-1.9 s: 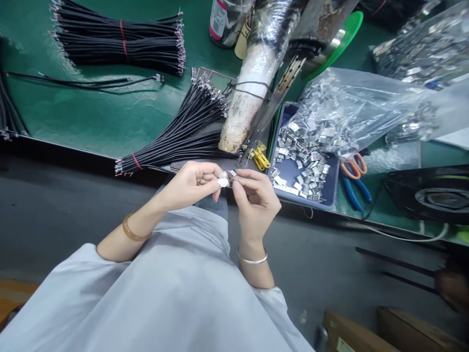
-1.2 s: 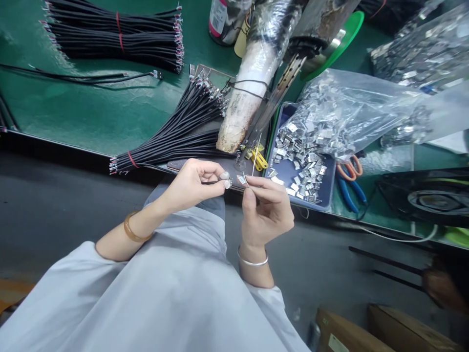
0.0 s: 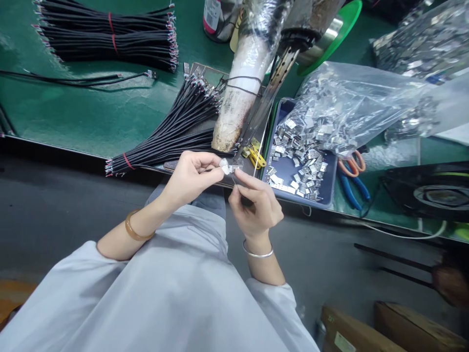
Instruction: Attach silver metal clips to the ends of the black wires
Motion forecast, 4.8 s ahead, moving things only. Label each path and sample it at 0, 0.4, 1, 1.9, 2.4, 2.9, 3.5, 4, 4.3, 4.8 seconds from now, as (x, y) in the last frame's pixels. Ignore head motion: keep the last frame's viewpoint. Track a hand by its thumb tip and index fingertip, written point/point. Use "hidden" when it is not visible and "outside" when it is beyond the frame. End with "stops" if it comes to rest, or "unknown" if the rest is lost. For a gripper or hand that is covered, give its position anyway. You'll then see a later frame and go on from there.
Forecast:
black wire: (207, 169) (208, 163) (210, 165) (212, 170) (216, 182) (208, 179) (210, 170) (212, 169) (211, 172) (210, 172)
silver metal clip: (234, 169) (237, 164) (238, 166) (239, 166) (243, 180) (237, 176) (236, 167) stops
thin silver solder wire: (256, 166) (258, 158) (258, 152) (253, 156) (255, 158) (252, 155) (259, 158) (253, 149) (253, 154) (254, 155)
left hand: (229, 171)/(226, 177) (232, 165)/(229, 172) (238, 168)/(232, 175) (226, 169)/(229, 178) (228, 179)/(231, 188) (224, 179)/(229, 187) (223, 167)/(230, 173) (224, 163)/(231, 170) (223, 166)/(229, 172) (222, 166)/(229, 172)
right hand: (233, 185)/(231, 193) (238, 178)/(236, 192) (238, 181)/(237, 188) (235, 174)/(234, 180) (245, 177)/(247, 183) (244, 177)/(240, 182) (236, 174)/(235, 178) (237, 171)/(236, 177) (236, 177)/(236, 182) (235, 178)/(235, 188)

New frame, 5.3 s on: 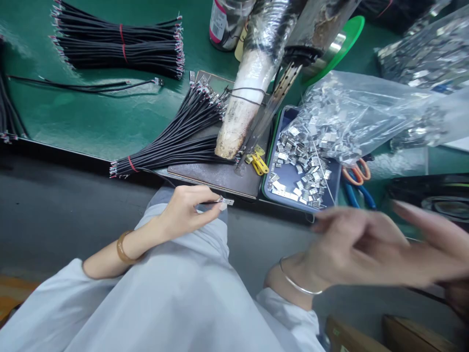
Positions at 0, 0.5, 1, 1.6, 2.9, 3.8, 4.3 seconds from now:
black wire: hidden (212, 157) (214, 180) (209, 185) (201, 180) (211, 179) (213, 171)
silver metal clip: hidden hidden (312, 179) (235, 178) (232, 179) (241, 174) (242, 168)
thin silver solder wire: (281, 159) (297, 157) (301, 144) (255, 158) (244, 164) (257, 164) (257, 157)
left hand: (221, 200)/(222, 207) (220, 163)/(222, 167) (226, 194)/(226, 198) (234, 186)/(227, 190) (232, 191)/(220, 192) (234, 181)/(232, 186) (241, 171)/(231, 179)

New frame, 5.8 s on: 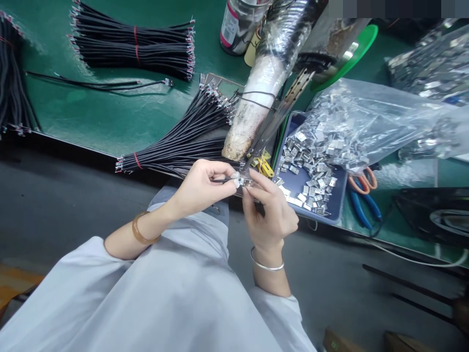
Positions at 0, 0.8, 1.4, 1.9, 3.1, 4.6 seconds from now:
black wire: (221, 180) (214, 181) (217, 182) (218, 181) (210, 204) hidden
silver metal clip: (246, 182) (245, 180) (243, 176) (246, 172) (225, 205) hidden
thin silver solder wire: (261, 163) (262, 176) (263, 166) (261, 161) (305, 158) (262, 162)
left hand: (238, 184)/(236, 191) (236, 181)/(229, 193) (233, 176)/(229, 187) (237, 172)/(233, 184) (229, 178)/(228, 184) (237, 189)/(236, 195)
right hand: (244, 188)/(241, 192) (260, 191)/(261, 191) (242, 183)/(240, 186) (243, 180)/(242, 183) (294, 171)/(298, 176) (242, 189)/(239, 191)

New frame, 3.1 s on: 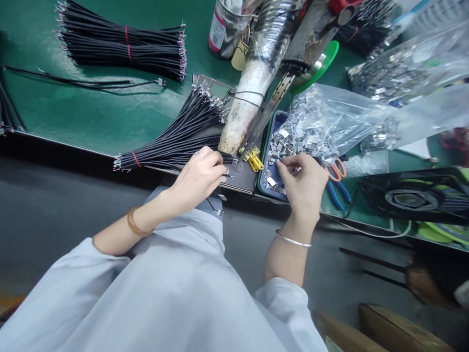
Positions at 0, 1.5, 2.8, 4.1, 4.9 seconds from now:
thin silver solder wire: (289, 152) (254, 155) (255, 156) (257, 159) (264, 153)
left hand: (224, 172)/(223, 179) (234, 181)/(233, 187) (234, 171)/(230, 178) stops
right hand: (280, 164)/(284, 168) (238, 181)/(235, 183) (235, 183)/(235, 185) (241, 174)/(242, 179) (241, 173)/(240, 176)

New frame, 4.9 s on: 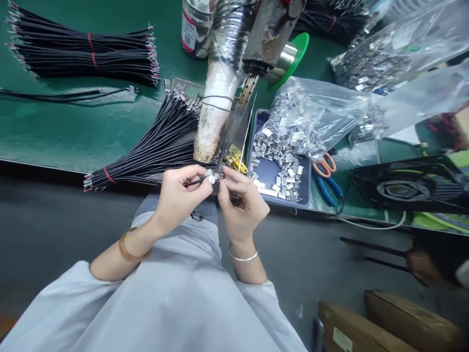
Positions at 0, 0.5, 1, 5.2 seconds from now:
black wire: (195, 182) (194, 183) (196, 195) hidden
silver metal clip: (221, 176) (219, 179) (224, 195) hidden
thin silver solder wire: (241, 159) (237, 161) (242, 166) (233, 148)
left hand: (211, 179)/(213, 187) (210, 181)/(213, 187) (215, 197)/(213, 197) unknown
right hand: (221, 182)/(219, 186) (218, 185)/(218, 193) (223, 195)/(222, 198) (257, 199)/(261, 178)

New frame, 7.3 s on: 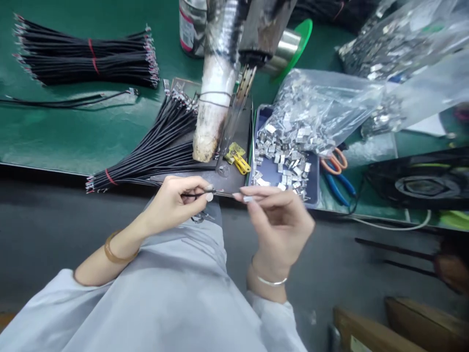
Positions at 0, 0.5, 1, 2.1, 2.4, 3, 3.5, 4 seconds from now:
black wire: (193, 195) (191, 193) (190, 196) (189, 183) (190, 183) (193, 183) stops
silver metal clip: (248, 198) (218, 183) (215, 185) (225, 181) (216, 179) (220, 175) stops
thin silver solder wire: (235, 146) (235, 146) (235, 146) (240, 160) (242, 154) (241, 154) (241, 155) (239, 152)
left hand: (209, 195)/(211, 199) (212, 191)/(214, 197) (210, 196)/(210, 207) (213, 186)/(210, 188) (213, 184)/(213, 192) (211, 179)/(213, 187) (212, 178)/(215, 184) (211, 180)/(211, 187)
right hand: (245, 194)/(251, 205) (221, 190)/(216, 189) (219, 195)/(211, 194) (229, 191)/(229, 193) (217, 193)/(217, 196) (219, 184)/(218, 185) stops

